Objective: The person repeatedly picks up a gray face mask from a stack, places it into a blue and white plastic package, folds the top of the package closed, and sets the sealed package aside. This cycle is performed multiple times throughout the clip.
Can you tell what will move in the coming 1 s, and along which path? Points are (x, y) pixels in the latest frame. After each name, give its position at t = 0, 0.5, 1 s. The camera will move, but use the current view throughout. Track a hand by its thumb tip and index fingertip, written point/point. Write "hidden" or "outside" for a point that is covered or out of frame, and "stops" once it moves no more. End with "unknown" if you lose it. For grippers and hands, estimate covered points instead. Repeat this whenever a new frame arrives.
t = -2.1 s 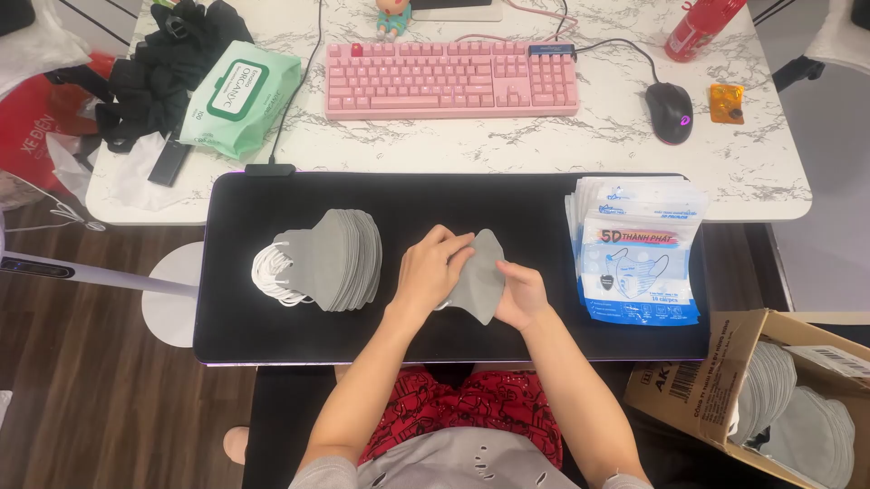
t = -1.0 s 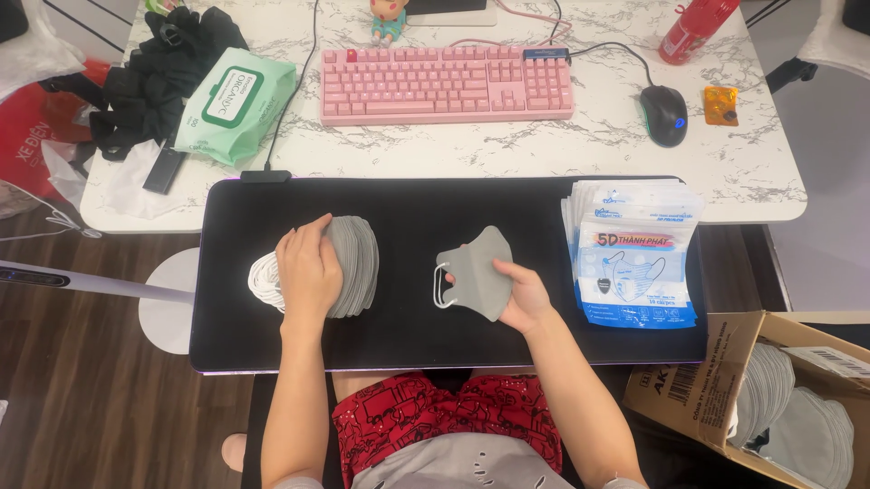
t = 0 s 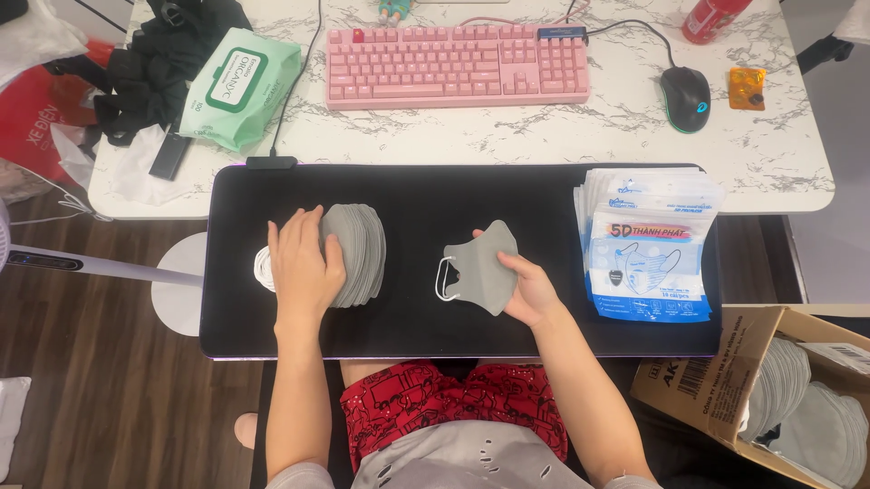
gray face mask: (329, 254) (321, 253) (383, 268)
left hand: (330, 235)/(324, 212) (317, 228)/(313, 219) (360, 245)/(357, 244)

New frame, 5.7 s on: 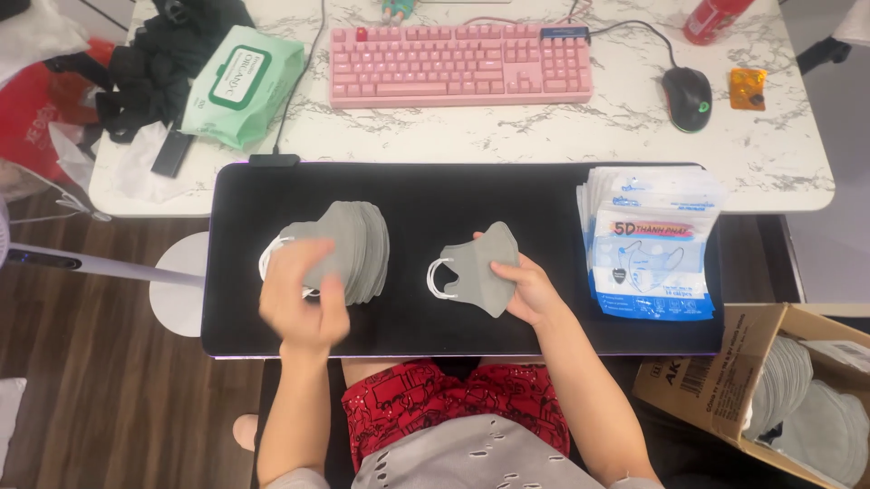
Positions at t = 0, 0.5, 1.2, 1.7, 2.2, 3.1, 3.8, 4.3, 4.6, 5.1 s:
gray face mask: (326, 244) (326, 244) (407, 270) (490, 268) (491, 267) hidden hidden hidden hidden hidden
gray face mask: hidden hidden hidden (324, 250) (324, 250) (324, 250) (322, 249) (370, 244) (485, 264) (494, 261)
left hand: (335, 274)/(331, 254) (335, 232)/(327, 204) (397, 242)/(410, 235) (482, 240)/(479, 235) (481, 237)/(478, 232) (325, 228)/(325, 205) (323, 220)/(318, 211) (352, 227)/(354, 219) (476, 238)/(479, 228) (482, 232)/(483, 228)
right hand: (490, 263)/(476, 235) (493, 258)/(477, 238) (494, 253)/(477, 234) (506, 249)/(485, 240) (492, 260)/(480, 244) (488, 256)/(477, 233) (489, 254)/(477, 235) (495, 247)/(481, 234) (498, 252)/(486, 247) (497, 255)/(484, 240)

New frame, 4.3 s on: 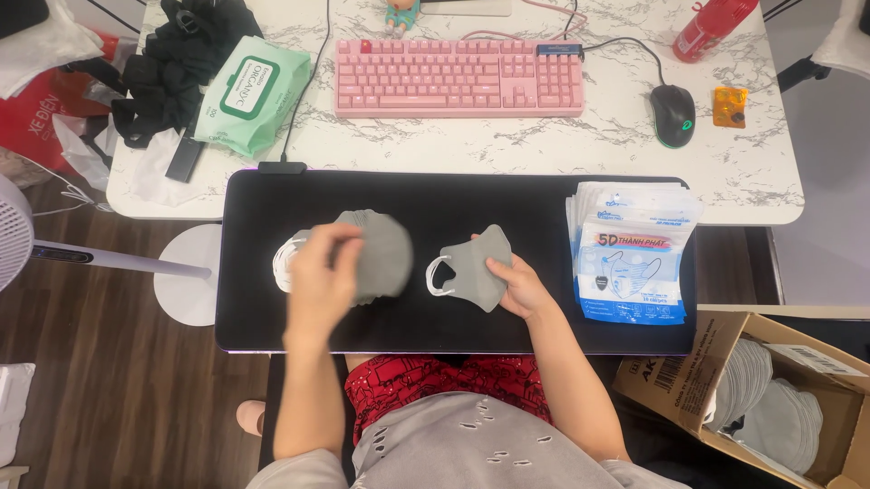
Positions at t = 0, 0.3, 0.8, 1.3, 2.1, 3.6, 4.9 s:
gray face mask: (374, 257) (477, 273) (486, 267) (489, 268) hidden hidden hidden
gray face mask: hidden (335, 258) (335, 258) (335, 258) (335, 258) (488, 269) hidden
left hand: (358, 242)/(360, 235) (469, 249)/(472, 240) (475, 243)/(476, 239) (478, 240)/(477, 237) (332, 232)/(340, 215) (474, 243)/(474, 237) (337, 231)/(341, 215)
right hand: (486, 257)/(474, 244) (490, 258)/(479, 253) (489, 261)/(477, 246) (490, 261)/(480, 248) (485, 262)/(478, 245) (503, 249)/(485, 245) (484, 263)/(480, 245)

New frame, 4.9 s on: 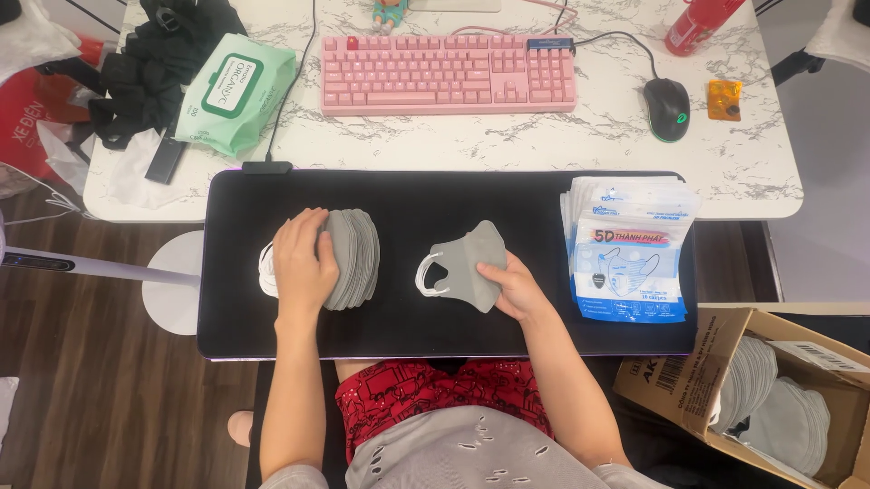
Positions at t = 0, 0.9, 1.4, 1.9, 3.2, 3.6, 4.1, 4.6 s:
gray face mask: (329, 257) (347, 254) (479, 269) (483, 266) hidden hidden hidden hidden
gray face mask: hidden hidden (322, 259) (322, 259) (326, 257) (320, 253) (463, 273) (482, 267)
left hand: (321, 232)/(325, 214) (331, 223)/(333, 226) (471, 248)/(471, 232) (474, 246)/(473, 232) (325, 231)/(322, 221) (304, 218)/(301, 224) (454, 247)/(453, 232) (473, 242)/(468, 234)

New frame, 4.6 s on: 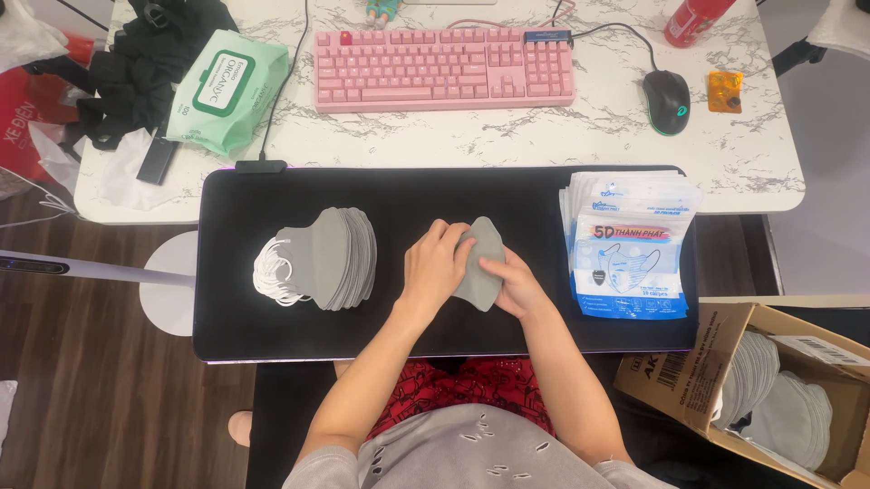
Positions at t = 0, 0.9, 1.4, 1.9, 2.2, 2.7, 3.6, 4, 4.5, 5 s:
gray face mask: (317, 258) (317, 258) (319, 253) (323, 242) (439, 268) (480, 265) hidden hidden hidden hidden
gray face mask: hidden hidden hidden hidden (319, 257) (319, 257) (319, 257) (326, 255) (332, 241) (477, 268)
left hand: (470, 240)/(465, 231) (308, 232)/(310, 220) (316, 227)/(312, 218) (303, 222)/(299, 229) (424, 237)/(424, 229) (468, 242)/(463, 234) (310, 226)/(312, 214) (319, 228)/(317, 217) (300, 223)/(302, 224) (466, 241)/(463, 237)
right hand: (481, 256)/(470, 241) (474, 264)/(470, 241) (472, 263)/(468, 239) (472, 262)/(468, 239) (474, 263)/(470, 242) (502, 239)/(472, 236) (477, 257)/(471, 240) (476, 257)/(471, 239) (477, 257)/(472, 240) (487, 251)/(475, 245)

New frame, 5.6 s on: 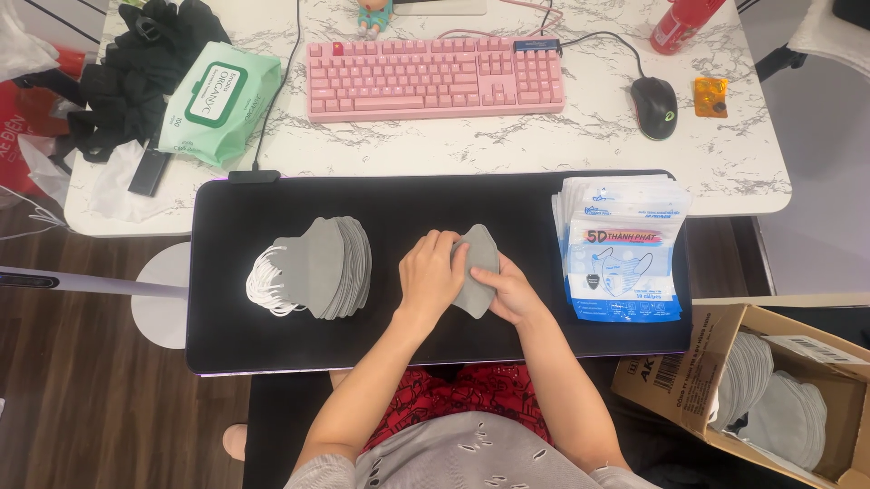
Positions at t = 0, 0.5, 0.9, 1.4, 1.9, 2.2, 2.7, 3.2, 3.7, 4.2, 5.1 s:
bunch of gray face masks: (474, 272) (464, 272) (464, 272) (464, 272) (464, 272) (480, 269) (473, 272) (474, 274) (461, 264) (496, 258) (476, 294)
gray face mask: (311, 268) (311, 268) (311, 268) (307, 265) (302, 247) (444, 280) (475, 271) hidden hidden hidden hidden
blue and white plastic package: (624, 262) (624, 262) (624, 262) (624, 262) (624, 262) (624, 262) (624, 262) (624, 262) (620, 255) (443, 279) (420, 264)
left hand: (462, 246)/(456, 243) (359, 232)/(357, 227) (311, 244)/(306, 227) (307, 239)/(300, 230) (284, 226)/(278, 225) (430, 252)/(428, 238) (459, 249)/(455, 241) (487, 240)/(485, 228) (570, 236)/(559, 240) (444, 232)/(458, 218) (446, 291)/(460, 263)
right hand: (470, 269)/(466, 250) (470, 267)/(467, 249) (469, 267)/(466, 250) (468, 268)/(466, 251) (469, 268)/(465, 249) (471, 269)/(466, 252) (493, 247)/(466, 243) (470, 265)/(465, 251) (470, 258)/(466, 245) (463, 266)/(463, 255) (457, 291)/(464, 287)

